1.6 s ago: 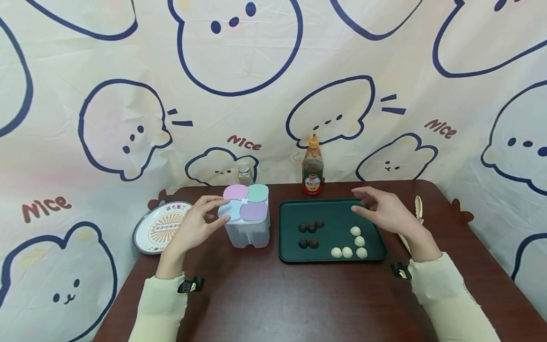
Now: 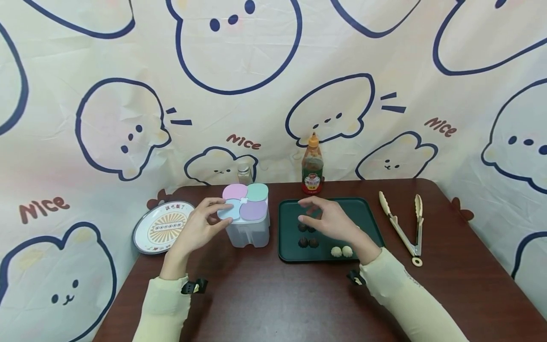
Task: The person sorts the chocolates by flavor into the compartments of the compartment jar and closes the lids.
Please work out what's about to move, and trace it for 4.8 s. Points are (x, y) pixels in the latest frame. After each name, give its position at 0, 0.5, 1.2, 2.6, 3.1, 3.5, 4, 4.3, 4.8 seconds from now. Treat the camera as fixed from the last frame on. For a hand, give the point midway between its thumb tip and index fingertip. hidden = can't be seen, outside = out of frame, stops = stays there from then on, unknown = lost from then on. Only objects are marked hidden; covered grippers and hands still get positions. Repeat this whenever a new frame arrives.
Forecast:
right hand: (293, 211) (279, 212) (264, 211) (254, 213) stops

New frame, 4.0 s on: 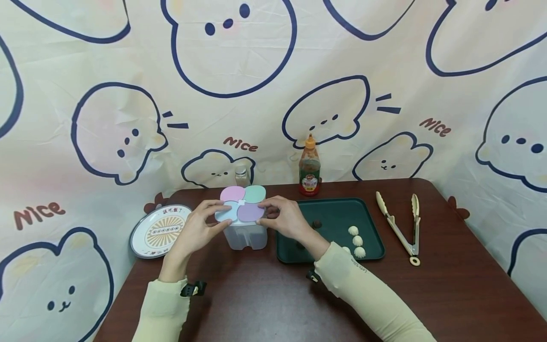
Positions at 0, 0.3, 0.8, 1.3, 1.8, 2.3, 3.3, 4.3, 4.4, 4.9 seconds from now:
purple and blue jar lid: (242, 212) (242, 212) (242, 211) (242, 211) (242, 212) (243, 208) (242, 201) stops
left hand: (225, 216) (226, 215) (225, 216) (232, 216) (235, 216) (234, 212) (232, 207) (231, 206) unknown
right hand: (252, 214) (252, 214) (252, 213) (253, 212) (255, 211) (268, 207) (312, 197) (371, 192) (376, 193) (395, 204)

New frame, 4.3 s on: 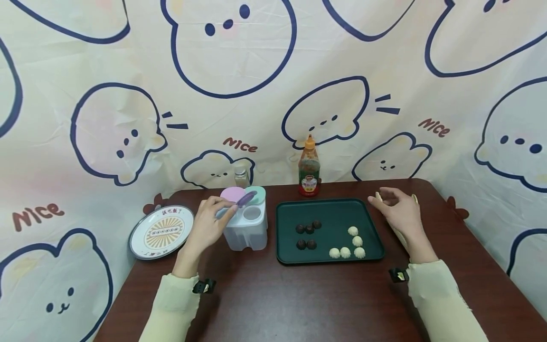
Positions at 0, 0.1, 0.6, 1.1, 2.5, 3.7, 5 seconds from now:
cream-tipped metal tongs: (400, 237) (400, 237) (400, 237) (400, 237) (398, 222) (397, 217) (376, 206)
right hand: (371, 192) (376, 193) (395, 204) (407, 211) (399, 224) (401, 216) (378, 207)

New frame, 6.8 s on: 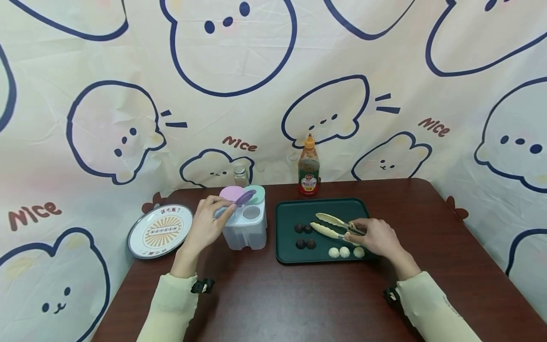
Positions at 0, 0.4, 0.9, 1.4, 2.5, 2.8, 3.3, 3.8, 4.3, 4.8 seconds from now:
cream-tipped metal tongs: (342, 230) (341, 231) (342, 230) (337, 224) (305, 212) (295, 213) (285, 215) (284, 215) (296, 210) (317, 212)
dark chocolate ball: (317, 222) (317, 222) (318, 221) (312, 212) (277, 199) (266, 200) (255, 204) hidden hidden hidden
right hand: (343, 230) (341, 231) (343, 230) (339, 225) (309, 215) (297, 215) (287, 218) (286, 218) (298, 214) (321, 215)

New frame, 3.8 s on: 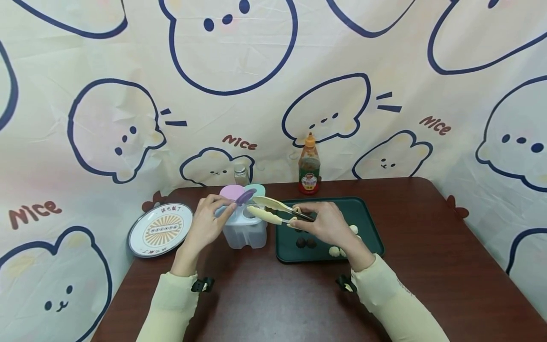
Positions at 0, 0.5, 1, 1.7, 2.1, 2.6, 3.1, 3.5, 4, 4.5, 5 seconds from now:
cream-tipped metal tongs: (285, 214) (297, 210) (317, 211) (332, 222) (334, 228) (335, 231) (335, 232) (335, 231) (330, 223) (318, 213) (300, 211)
dark chocolate ball: (308, 228) (308, 228) (308, 228) (308, 228) (308, 228) (308, 228) (309, 224) (310, 223) (305, 213) (290, 201) (272, 200)
right hand: (286, 217) (299, 213) (321, 214) (334, 223) (335, 229) (335, 230) (334, 232) (335, 232) (332, 225) (320, 217) (302, 214)

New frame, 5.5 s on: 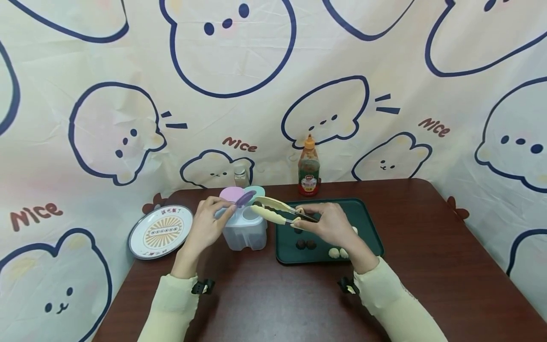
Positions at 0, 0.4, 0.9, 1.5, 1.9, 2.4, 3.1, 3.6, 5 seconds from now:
cream-tipped metal tongs: (287, 214) (283, 215) (285, 214) (305, 215) (317, 221) (321, 227) (322, 229) (323, 230) (304, 211)
dark chocolate ball: (297, 230) (297, 230) (297, 230) (297, 230) (297, 230) (297, 230) (297, 230) (299, 223) (276, 200)
right hand: (289, 217) (285, 218) (288, 217) (308, 218) (318, 223) (322, 228) (322, 230) (323, 231) (307, 215)

